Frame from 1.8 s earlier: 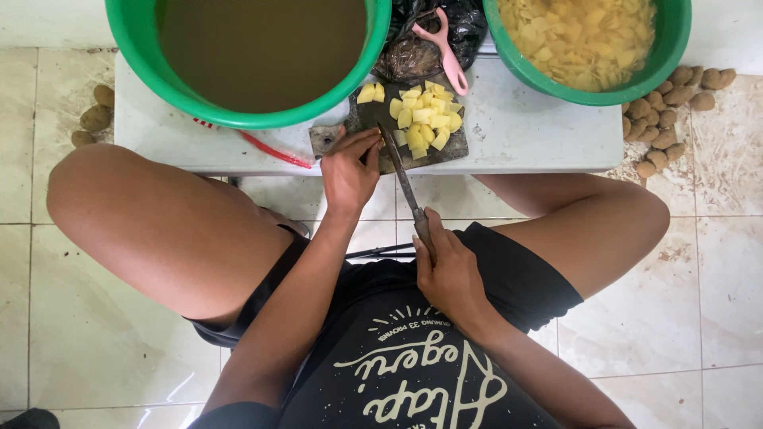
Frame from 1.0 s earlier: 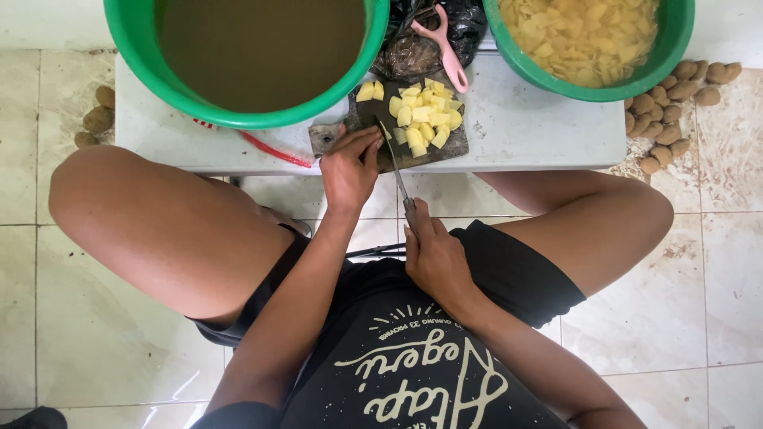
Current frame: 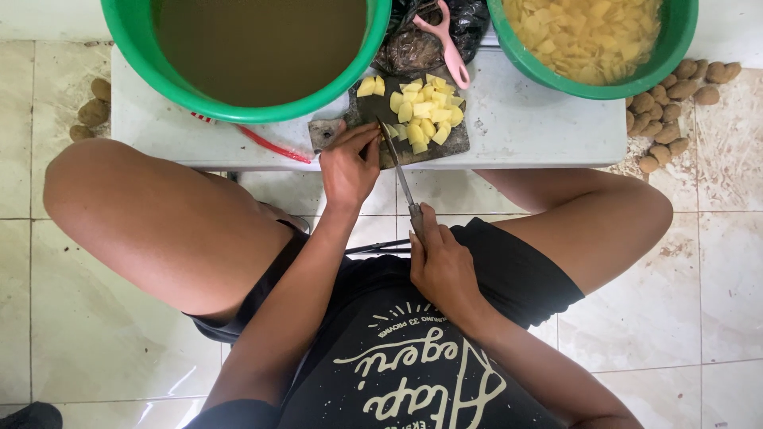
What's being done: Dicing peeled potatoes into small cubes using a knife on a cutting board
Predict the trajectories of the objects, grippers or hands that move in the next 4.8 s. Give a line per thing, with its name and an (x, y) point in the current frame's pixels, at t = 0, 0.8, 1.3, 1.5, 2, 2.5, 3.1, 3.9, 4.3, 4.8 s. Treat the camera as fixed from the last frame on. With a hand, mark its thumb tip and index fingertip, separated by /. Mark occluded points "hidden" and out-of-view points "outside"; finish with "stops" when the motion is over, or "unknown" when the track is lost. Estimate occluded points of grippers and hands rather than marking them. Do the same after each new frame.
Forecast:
right hand: (412, 236)/(422, 204) (418, 244)/(429, 211) (426, 241)/(435, 207) (419, 239)/(428, 207) (414, 240)/(423, 210) (403, 231)/(414, 198) (425, 248)/(433, 215) (416, 241)/(424, 209) (406, 226)/(414, 194) (420, 237)/(428, 205)

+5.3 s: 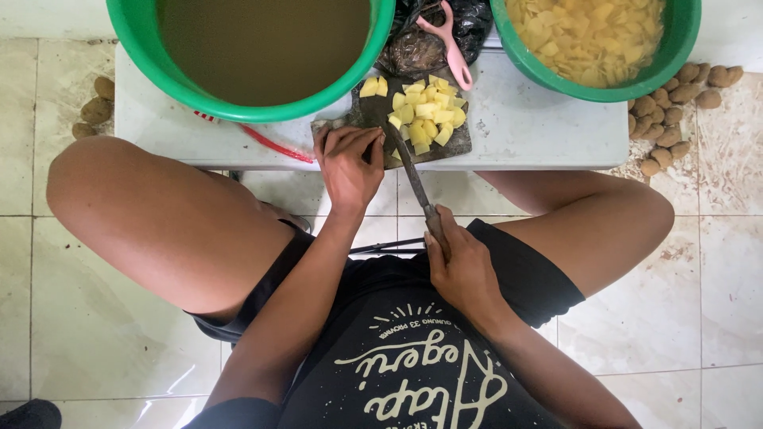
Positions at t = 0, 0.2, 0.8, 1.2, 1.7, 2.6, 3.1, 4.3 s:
kitchen knife: (422, 197) (421, 210) (415, 197) (415, 197) (407, 191) (414, 201) (404, 189) (405, 194)
right hand: (423, 237)/(433, 205) (430, 256)/(436, 222) (419, 240)/(427, 207) (419, 241)/(428, 208) (412, 235)/(419, 203) (418, 244)/(427, 212) (411, 233)/(420, 201) (412, 241)/(421, 207)

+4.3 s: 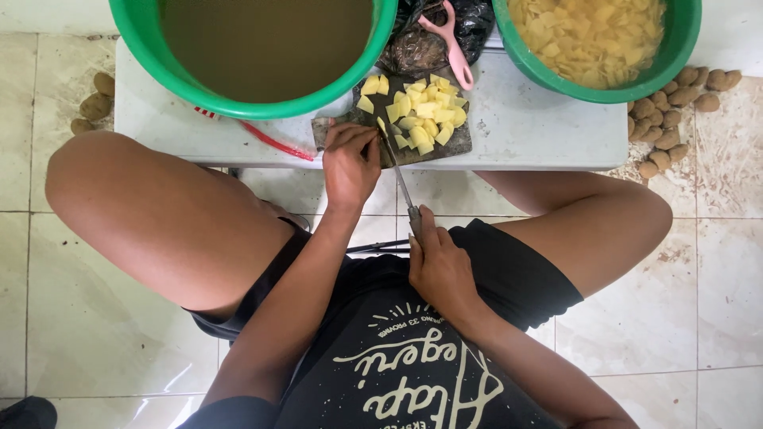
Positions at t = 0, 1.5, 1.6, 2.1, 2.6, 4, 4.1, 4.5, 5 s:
kitchen knife: (405, 193) (420, 203) (420, 199) (417, 191) (409, 188) (486, 172) (492, 172) (483, 167) (476, 183)
peeled potato chunk: (370, 85) (370, 85) (370, 85) (370, 85) (370, 85) (370, 85) (370, 85) (370, 85) (366, 104)
left hand: (378, 136)/(378, 133) (377, 133)/(377, 133) (375, 130)/(374, 130) (361, 129)/(362, 99) (347, 129)/(356, 102) (437, 136)/(436, 117) (436, 132)/(431, 111) (377, 108)/(365, 74) (364, 120)/(363, 93)
right hand: (412, 240)/(421, 206) (427, 245)/(435, 213) (425, 243)/(434, 210) (421, 234)/(431, 201) (413, 223)/(421, 192) (505, 210)/(501, 187) (508, 215)/(509, 187) (495, 217)/(507, 184) (484, 221)/(498, 186)

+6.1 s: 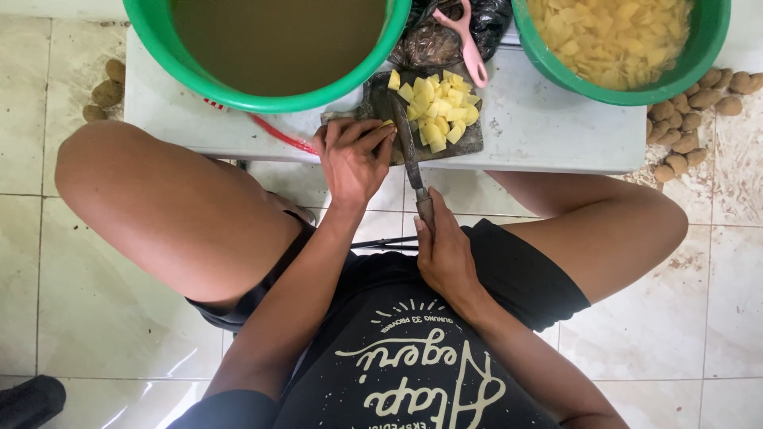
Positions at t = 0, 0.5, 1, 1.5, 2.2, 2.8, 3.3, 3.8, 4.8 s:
kitchen knife: (415, 176) (417, 184) (406, 165) (427, 177) (420, 184) (409, 169) (426, 199) (421, 191) (419, 193)
right hand: (418, 219)/(430, 183) (422, 232)/(433, 199) (410, 205)/(419, 174) (430, 226)/(442, 192) (425, 231)/(435, 200) (411, 216)/(422, 183) (432, 246)/(441, 211) (424, 236)/(435, 203) (423, 235)/(433, 204)

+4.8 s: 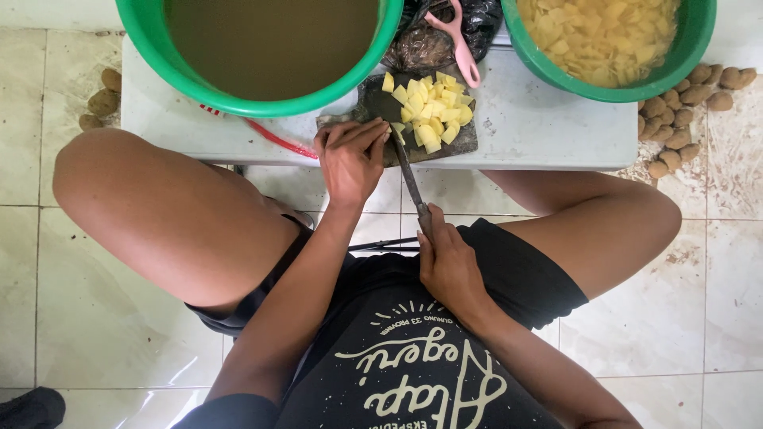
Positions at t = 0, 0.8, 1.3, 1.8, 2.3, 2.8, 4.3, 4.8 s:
kitchen knife: (415, 193) (411, 185) (419, 195) (416, 186) (418, 187) (402, 170) (414, 187) (405, 175)
right hand: (420, 235)/(429, 204) (416, 229)/(425, 198) (423, 235)/(432, 204) (422, 232)/(431, 202) (422, 230)/(431, 200) (407, 212)/(415, 183) (421, 231)/(429, 199) (410, 219)/(419, 188)

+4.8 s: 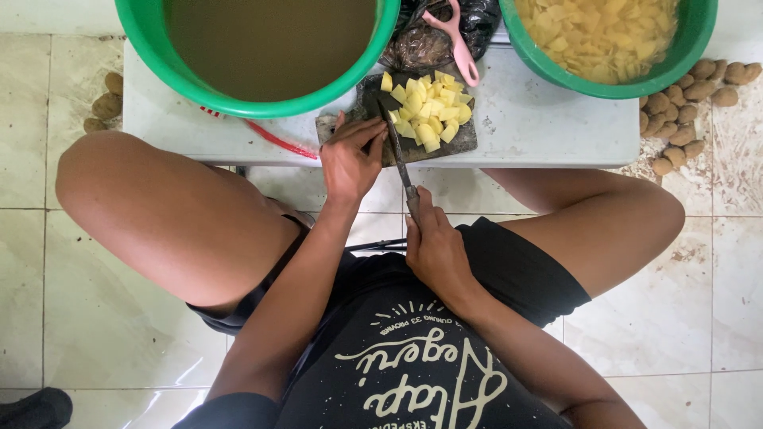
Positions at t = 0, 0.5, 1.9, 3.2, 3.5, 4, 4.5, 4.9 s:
kitchen knife: (404, 174) (415, 185) (422, 181) (432, 180) (468, 178) (493, 173) (413, 176) (406, 177)
left hand: (386, 131)/(387, 125) (386, 129)/(386, 122) (385, 130)/(387, 123) (388, 131)/(384, 121) (435, 146)/(432, 136) (393, 131)/(383, 104) (384, 130)/(386, 124) (382, 128)/(386, 124)
right hand: (409, 218)/(418, 186) (420, 226)/(429, 196) (425, 221)/(436, 190) (438, 225)/(446, 192) (485, 216)/(480, 191) (505, 221)/(510, 183) (419, 221)/(429, 187) (409, 221)/(420, 186)

